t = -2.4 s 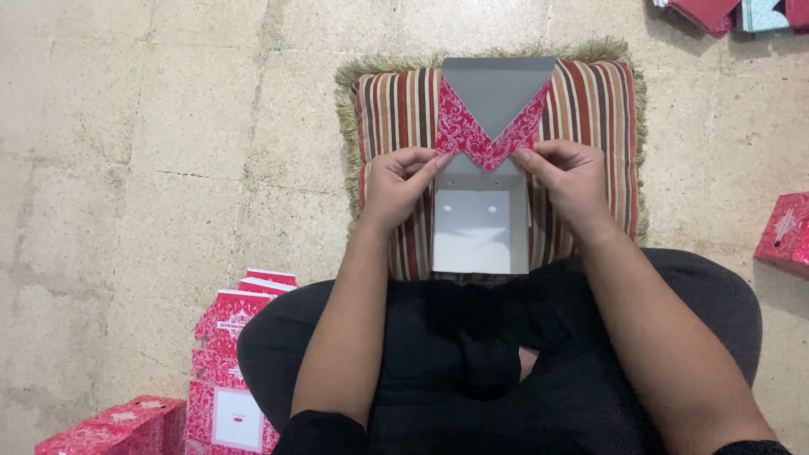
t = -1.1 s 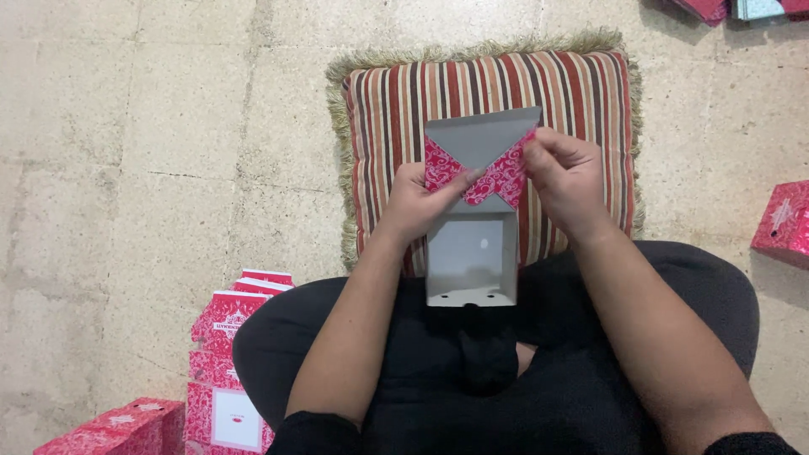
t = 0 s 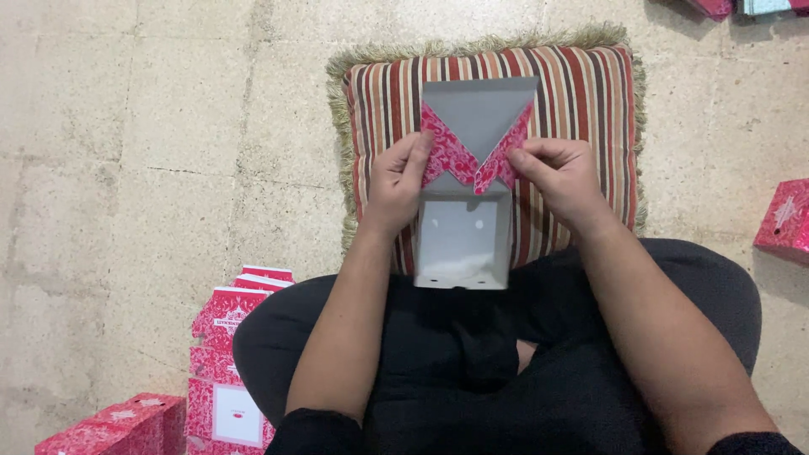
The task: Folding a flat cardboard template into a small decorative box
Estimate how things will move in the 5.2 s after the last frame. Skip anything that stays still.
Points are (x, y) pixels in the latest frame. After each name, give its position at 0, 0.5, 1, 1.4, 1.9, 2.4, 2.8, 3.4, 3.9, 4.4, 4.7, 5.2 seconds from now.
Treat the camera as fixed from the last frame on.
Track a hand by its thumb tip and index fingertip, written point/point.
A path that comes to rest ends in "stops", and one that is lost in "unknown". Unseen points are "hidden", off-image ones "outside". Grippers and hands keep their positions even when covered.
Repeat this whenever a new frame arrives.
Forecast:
pink patterned cardboard box: (470, 187) (479, 170) (483, 159) (475, 166) (474, 178) (478, 182) (484, 194) (485, 183) (492, 182) (491, 188) (491, 180) (486, 170)
left hand: (425, 136)/(427, 177) (436, 141)/(446, 142) (470, 174)/(426, 98) (439, 157)/(403, 88) (422, 154)/(421, 117) (442, 163)/(451, 143) (471, 165)/(469, 145) (472, 167)/(471, 152) (467, 172)/(468, 153) (462, 211)/(439, 119) (452, 193)/(450, 140) (530, 233)/(487, 204)
right hand: (509, 150)/(506, 160) (508, 153)/(522, 122) (518, 143)/(528, 101) (521, 156)/(522, 108) (547, 154)/(560, 77) (540, 149)/(546, 119) (525, 149)/(537, 124) (523, 153)/(524, 145) (527, 161)/(526, 135) (527, 175)/(520, 113) (529, 168)/(522, 126) (515, 170)/(529, 126)

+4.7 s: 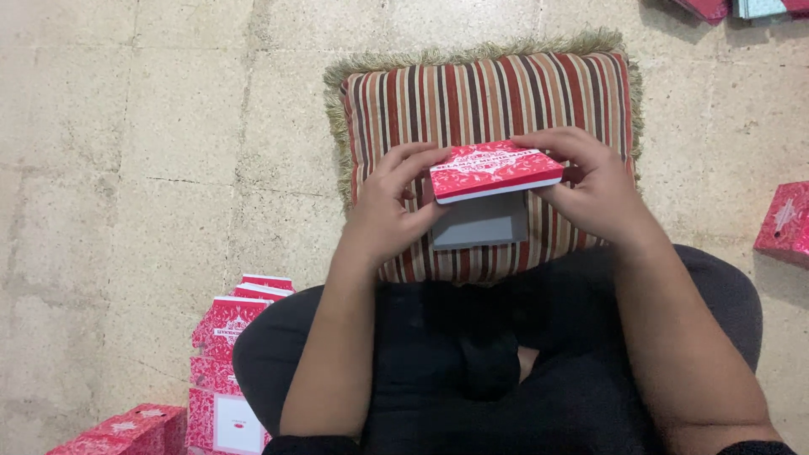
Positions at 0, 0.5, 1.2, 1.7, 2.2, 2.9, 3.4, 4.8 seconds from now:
pink patterned cardboard box: (489, 191) (484, 180) (459, 151) (460, 150) (459, 154) (478, 170) (496, 181) (522, 184)
left hand: (451, 204)/(448, 151) (529, 244)/(486, 215) (486, 209)/(480, 213) (479, 205)/(473, 215) (488, 211)/(473, 219) (380, 173)/(380, 157) (443, 226)/(433, 154) (472, 244)/(504, 181)
right hand: (528, 178)/(520, 137) (514, 180)/(527, 136) (499, 187)/(520, 132) (488, 183)/(523, 125) (488, 195)/(520, 133) (521, 165)/(538, 121) (525, 158)/(529, 141) (536, 161)/(542, 154)

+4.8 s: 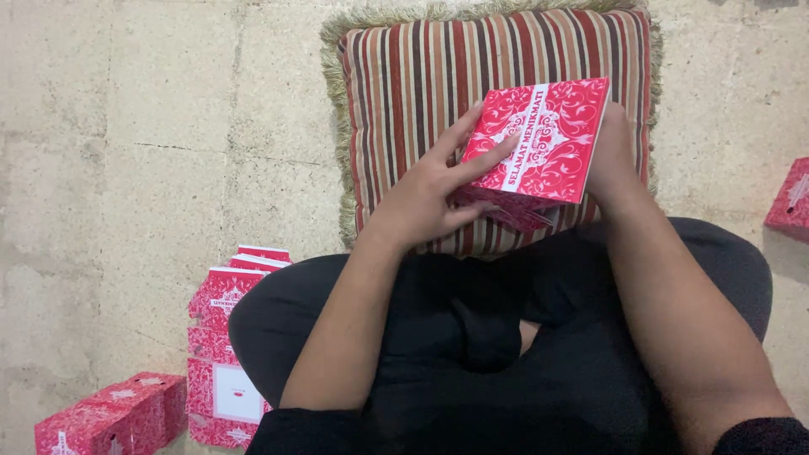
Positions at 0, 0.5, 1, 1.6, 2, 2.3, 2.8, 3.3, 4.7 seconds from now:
pink patterned cardboard box: (533, 149) (507, 135) (510, 133) (503, 139) (499, 127) (486, 124) (482, 124) (486, 126) (458, 157)
left hand: (478, 212)/(517, 142) (448, 173)/(473, 114) (490, 200)/(471, 109) (482, 207)/(464, 109) (456, 168)/(440, 86) (459, 150)/(418, 82) (449, 142)/(432, 126) (452, 144)/(434, 129) (405, 139)/(412, 142)
right hand: (547, 125)/(554, 118) (544, 120)/(539, 118) (537, 117)/(553, 138) (530, 123)/(536, 130) (522, 131)/(537, 143) (518, 133)/(546, 156) (511, 131)/(535, 154) (520, 144)/(538, 151) (513, 152)/(508, 100)

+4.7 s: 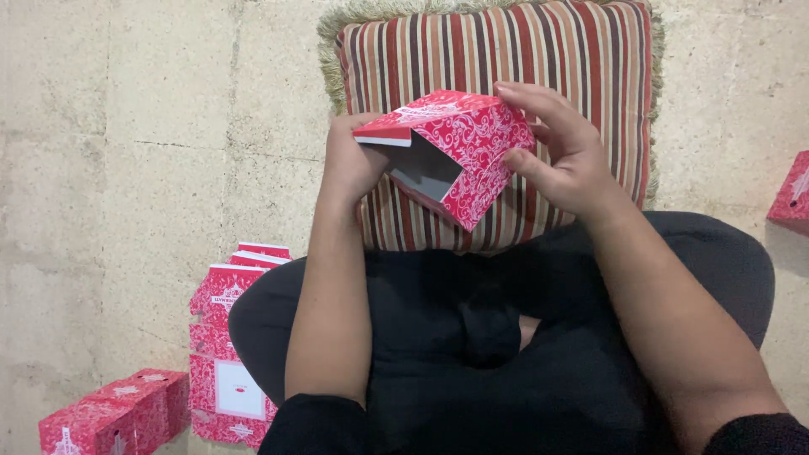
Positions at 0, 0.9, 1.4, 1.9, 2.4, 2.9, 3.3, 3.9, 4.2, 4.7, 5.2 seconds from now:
pink patterned cardboard box: (455, 152) (456, 131) (471, 122) (468, 121) (458, 109) (506, 122) (503, 123) (495, 124) (455, 112) (482, 112) (481, 114)
left hand: (402, 134)/(409, 137) (400, 119)/(408, 123) (435, 122)/(418, 123) (427, 122)/(417, 119) (432, 135)/(380, 69) (481, 162)/(436, 92) (473, 166)/(437, 92) (468, 163)/(434, 86) (436, 148)/(411, 74) (462, 178)/(422, 65) (465, 138)/(410, 56)
right hand: (510, 147)/(504, 93) (530, 121)/(519, 73) (528, 107)/(526, 82) (520, 110)/(527, 87) (488, 146)/(501, 99) (528, 113)/(552, 142) (526, 121)/(561, 152) (519, 141)/(544, 157) (499, 153)/(508, 111) (509, 146)/(552, 69) (479, 166)/(541, 72)

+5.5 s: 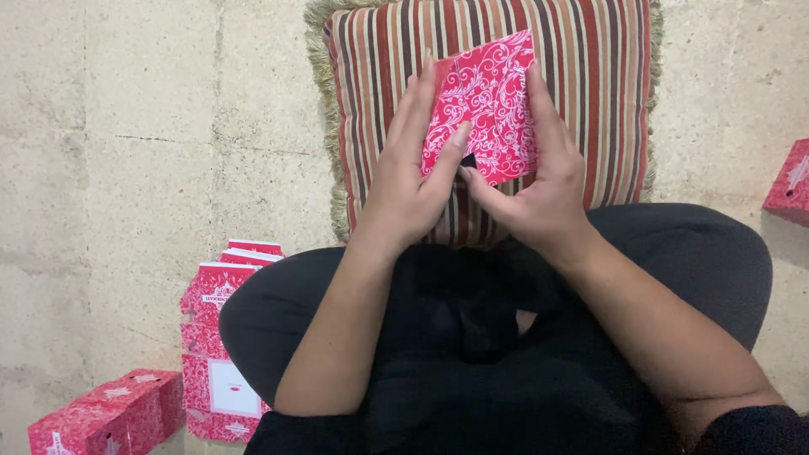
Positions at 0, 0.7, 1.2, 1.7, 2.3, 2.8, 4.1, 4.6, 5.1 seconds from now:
left hand: (463, 130)/(430, 57) (483, 186)/(442, 66) (447, 179)/(438, 72) (462, 173)/(445, 69) (463, 180)/(456, 72) (475, 174)/(448, 68) (437, 106)/(432, 91) (447, 124)/(422, 82) (470, 162)/(406, 53)
right hand: (469, 168)/(536, 73) (468, 173)/(533, 70) (471, 171)/(533, 70) (476, 169)/(532, 69) (481, 165)/(482, 95) (467, 183)/(511, 77) (579, 99)/(508, 80) (555, 99)/(515, 99) (536, 108)/(523, 78)

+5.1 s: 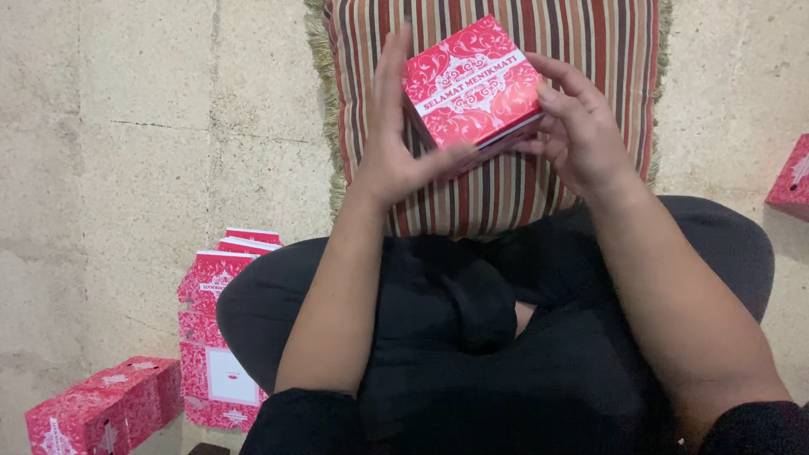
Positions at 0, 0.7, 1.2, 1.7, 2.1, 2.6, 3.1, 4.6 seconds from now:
left hand: (472, 149)/(409, 34) (465, 161)/(446, 73) (460, 161)/(446, 75) (458, 159)/(445, 74) (461, 163)/(448, 79) (461, 169)/(446, 81) (456, 157)/(445, 80) (458, 170)/(445, 80)
right hand: (540, 94)/(527, 64) (515, 124)/(521, 81) (528, 128)/(523, 107) (518, 138)/(527, 96) (524, 136)/(528, 108) (524, 129)/(519, 114) (523, 131)/(521, 93) (523, 153)/(520, 85)

